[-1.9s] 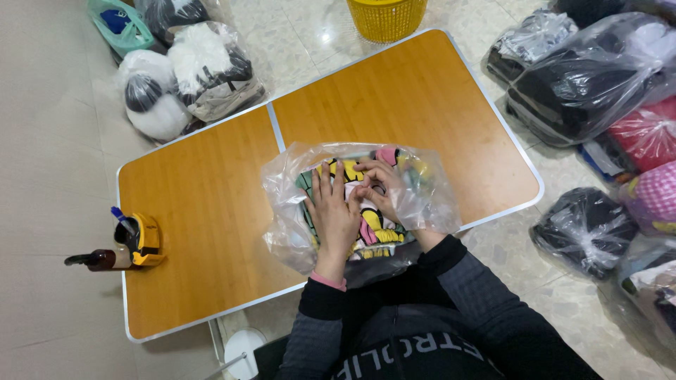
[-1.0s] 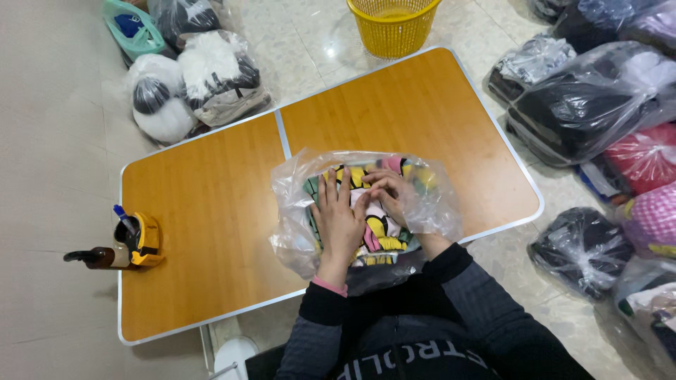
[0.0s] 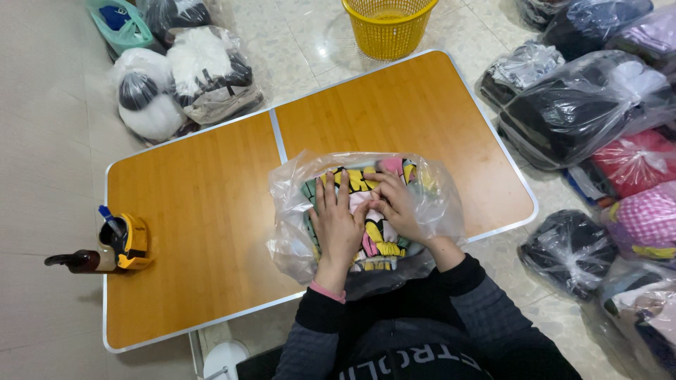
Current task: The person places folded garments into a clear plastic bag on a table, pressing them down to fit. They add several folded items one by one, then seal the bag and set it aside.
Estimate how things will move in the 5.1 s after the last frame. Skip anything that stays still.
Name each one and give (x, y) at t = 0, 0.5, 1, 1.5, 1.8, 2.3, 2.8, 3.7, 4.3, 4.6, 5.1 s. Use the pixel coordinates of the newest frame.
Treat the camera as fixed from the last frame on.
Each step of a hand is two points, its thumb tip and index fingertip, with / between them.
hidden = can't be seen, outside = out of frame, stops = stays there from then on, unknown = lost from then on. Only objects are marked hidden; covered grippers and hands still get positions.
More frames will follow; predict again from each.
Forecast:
clear plastic bag of colorful folded clothes: (365, 222) (366, 221) (363, 220) (361, 219) (360, 218) (361, 218) (360, 218) (357, 206) (358, 193) stops
left hand: (368, 201)/(344, 173) (368, 200)/(343, 173) (365, 200)/(344, 171) (359, 200)/(343, 173) (360, 200)/(342, 173) (361, 201)/(336, 173) (360, 202)/(336, 172) (362, 198)/(339, 175) (368, 216)/(351, 177) (366, 211)/(355, 178) (301, 212)/(266, 172)
right hand: (370, 203)/(380, 202) (378, 193)/(374, 195) (348, 223)/(349, 194) (357, 194)/(358, 171) (359, 194)/(369, 168) (361, 192)/(368, 167) (365, 194)/(369, 170) (362, 197)/(366, 177) (363, 207)/(361, 182) (387, 213)/(391, 158) (424, 205)/(421, 174)

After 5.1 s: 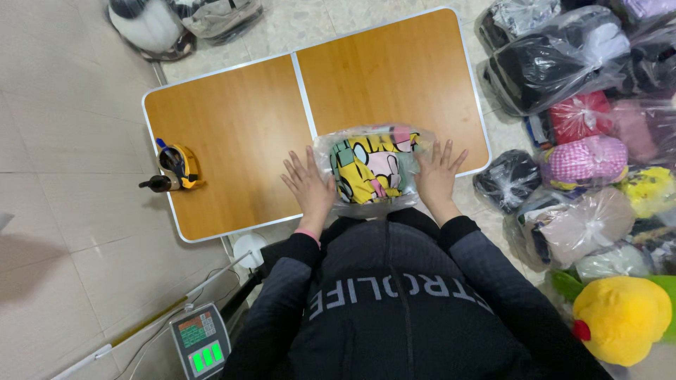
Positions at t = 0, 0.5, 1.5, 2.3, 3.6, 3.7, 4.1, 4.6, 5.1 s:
clear plastic bag of colorful folded clothes: (372, 170) (381, 168) (388, 157) (379, 143) (365, 139) (353, 139) (284, 121) (169, 86) (149, 85)
left hand: (333, 179)/(308, 151) (310, 157)/(312, 156) (319, 162)/(314, 155) (343, 160)/(323, 149) (343, 132)/(345, 117) (325, 128)/(326, 115) (239, 99)/(236, 87) (115, 75)/(109, 64) (85, 74)/(79, 62)
right hand: (415, 174)/(418, 153) (467, 122)/(459, 119) (452, 83)/(450, 84) (417, 144)/(429, 93) (375, 119)/(371, 108) (375, 112)/(369, 104) (355, 113)/(350, 108) (332, 121)/(330, 118) (315, 133)/(311, 127)

